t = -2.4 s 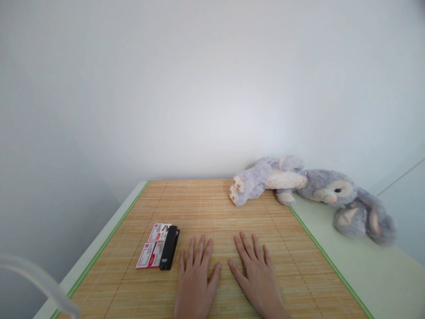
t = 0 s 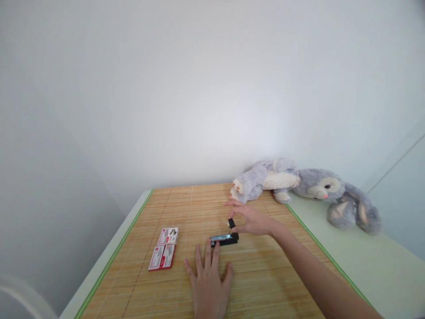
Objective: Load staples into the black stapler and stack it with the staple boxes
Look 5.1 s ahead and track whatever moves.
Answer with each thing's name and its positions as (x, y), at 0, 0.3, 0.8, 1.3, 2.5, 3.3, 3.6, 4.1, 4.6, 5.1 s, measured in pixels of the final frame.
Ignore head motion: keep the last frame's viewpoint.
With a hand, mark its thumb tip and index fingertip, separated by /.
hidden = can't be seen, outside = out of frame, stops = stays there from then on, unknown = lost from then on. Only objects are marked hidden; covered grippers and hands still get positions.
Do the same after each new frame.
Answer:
black stapler: (225, 237) (236, 236) (235, 237) (235, 237) (235, 237) (235, 237) (235, 237) (235, 237) (235, 237) (238, 245)
white and red staple box: (167, 256) (167, 256) (177, 262) (231, 270) (228, 267) (223, 268) (225, 266) (235, 263) (236, 266) (236, 267)
left hand: (225, 265)/(219, 244) (225, 265)/(221, 244) (176, 271)/(178, 256) (230, 279)/(228, 250) (224, 280)/(219, 254) (222, 279)/(222, 263) (223, 278)/(221, 263) (221, 277)/(221, 260) (225, 266)/(222, 255) (219, 259)/(219, 249)
right hand: (234, 231)/(231, 222) (261, 235)/(258, 227) (265, 262)/(259, 258) (238, 265)/(239, 271) (220, 243)/(216, 242) (226, 266)/(226, 267) (232, 259)/(230, 261) (246, 261)/(242, 251) (243, 272)/(236, 256) (236, 254)/(233, 253)

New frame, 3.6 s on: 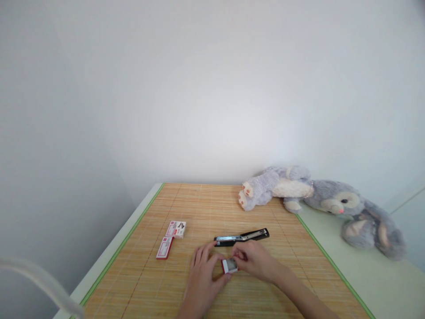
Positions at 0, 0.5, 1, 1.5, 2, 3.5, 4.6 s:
black stapler: (241, 238) (241, 238) (241, 238) (244, 247) (245, 251) (238, 254) (251, 247)
white and red staple box: (230, 266) (240, 263) (242, 267) (242, 268) (242, 268) (242, 268) (234, 262)
left hand: (226, 277)/(226, 262) (225, 276)/(226, 260) (230, 266)/(228, 255) (224, 258)/(224, 248) (225, 265)/(227, 252) (225, 265)/(226, 252) (226, 275)/(239, 252)
right hand: (237, 260)/(235, 262) (252, 264)/(248, 254) (248, 274)/(241, 258) (242, 256)/(239, 254) (236, 254)/(233, 253) (251, 249)/(256, 246) (250, 245)/(253, 249)

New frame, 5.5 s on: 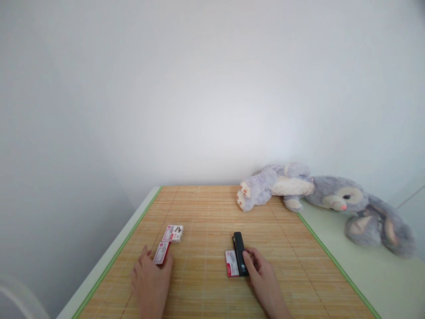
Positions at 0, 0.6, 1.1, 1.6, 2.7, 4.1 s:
red-bordered staple box: (161, 253) (228, 259) (232, 261) (235, 266) stops
red-bordered staple box: (169, 233) (169, 233) (169, 233) (169, 233) (231, 260) (232, 259)
left hand: (168, 251)/(150, 245) (231, 265)/(214, 246) (234, 284)/(234, 249) (193, 238)/(197, 227) (225, 277)/(232, 242) (181, 241)/(182, 224)

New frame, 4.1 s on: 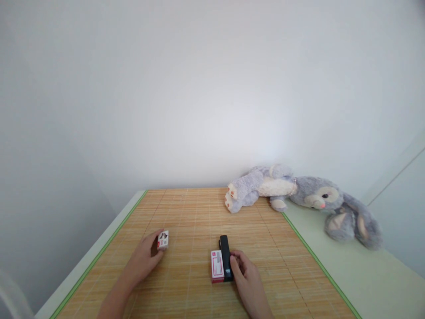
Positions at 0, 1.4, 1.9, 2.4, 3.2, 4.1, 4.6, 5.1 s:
black stapler: (226, 257) (226, 256) (267, 251) (281, 250) stops
red-bordered staple box: (217, 264) (219, 265) (265, 258) (276, 257) stops
small white box with stapler picture: (163, 239) (214, 244) (253, 239) (266, 238) stops
left hand: (165, 248)/(167, 230) (214, 248)/(208, 236) (258, 246)/(244, 231) (272, 274)/(264, 237) (270, 278)/(260, 241) (205, 281)/(202, 254) stops
right hand: (233, 257)/(228, 255) (224, 283)/(227, 252) (269, 275)/(266, 246) (285, 275)/(281, 247) (287, 276)/(285, 248) (222, 283)/(225, 257) (222, 278)/(226, 255) (222, 279)/(223, 255)

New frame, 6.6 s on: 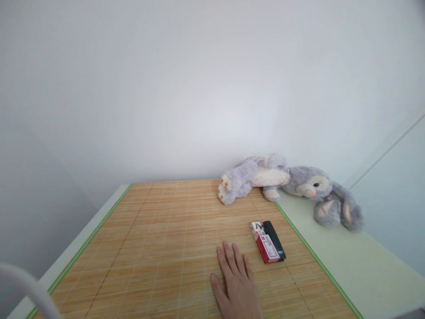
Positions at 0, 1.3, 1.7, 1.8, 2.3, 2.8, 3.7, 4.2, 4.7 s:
right hand: (216, 275)/(219, 248) (216, 277)/(219, 250) (216, 277)/(219, 250) (216, 277)/(219, 250) (217, 278)/(219, 250) (217, 277)/(220, 249) (215, 276)/(220, 248) (217, 274)/(221, 247) (277, 233)/(275, 223)

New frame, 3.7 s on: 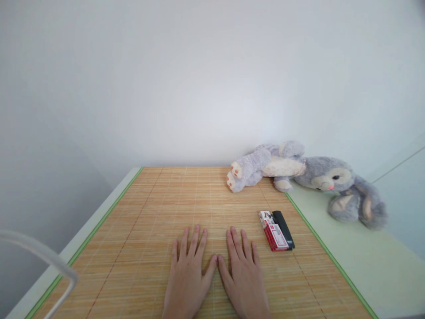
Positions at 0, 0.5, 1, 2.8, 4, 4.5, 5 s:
black stapler: (284, 229) (284, 229) (284, 229) (239, 234) (211, 241) (231, 237) (232, 237)
white and red staple box: hidden hidden hidden (200, 253) hidden (205, 271) (220, 271)
red-bordered staple box: (278, 237) (278, 237) (279, 236) (180, 226) (181, 217) stops
small white box with stapler picture: (266, 218) (266, 218) (268, 217) (213, 218) stops
left hand: (211, 256)/(208, 232) (211, 253)/(207, 232) (279, 231)/(261, 217) (173, 260)/(178, 241) unknown
right hand: (222, 256)/(228, 232) (224, 255)/(229, 231) (288, 223)/(286, 213) (240, 239)/(246, 223) (206, 242)/(208, 236) (265, 227)/(257, 222) (238, 265)/(232, 277)

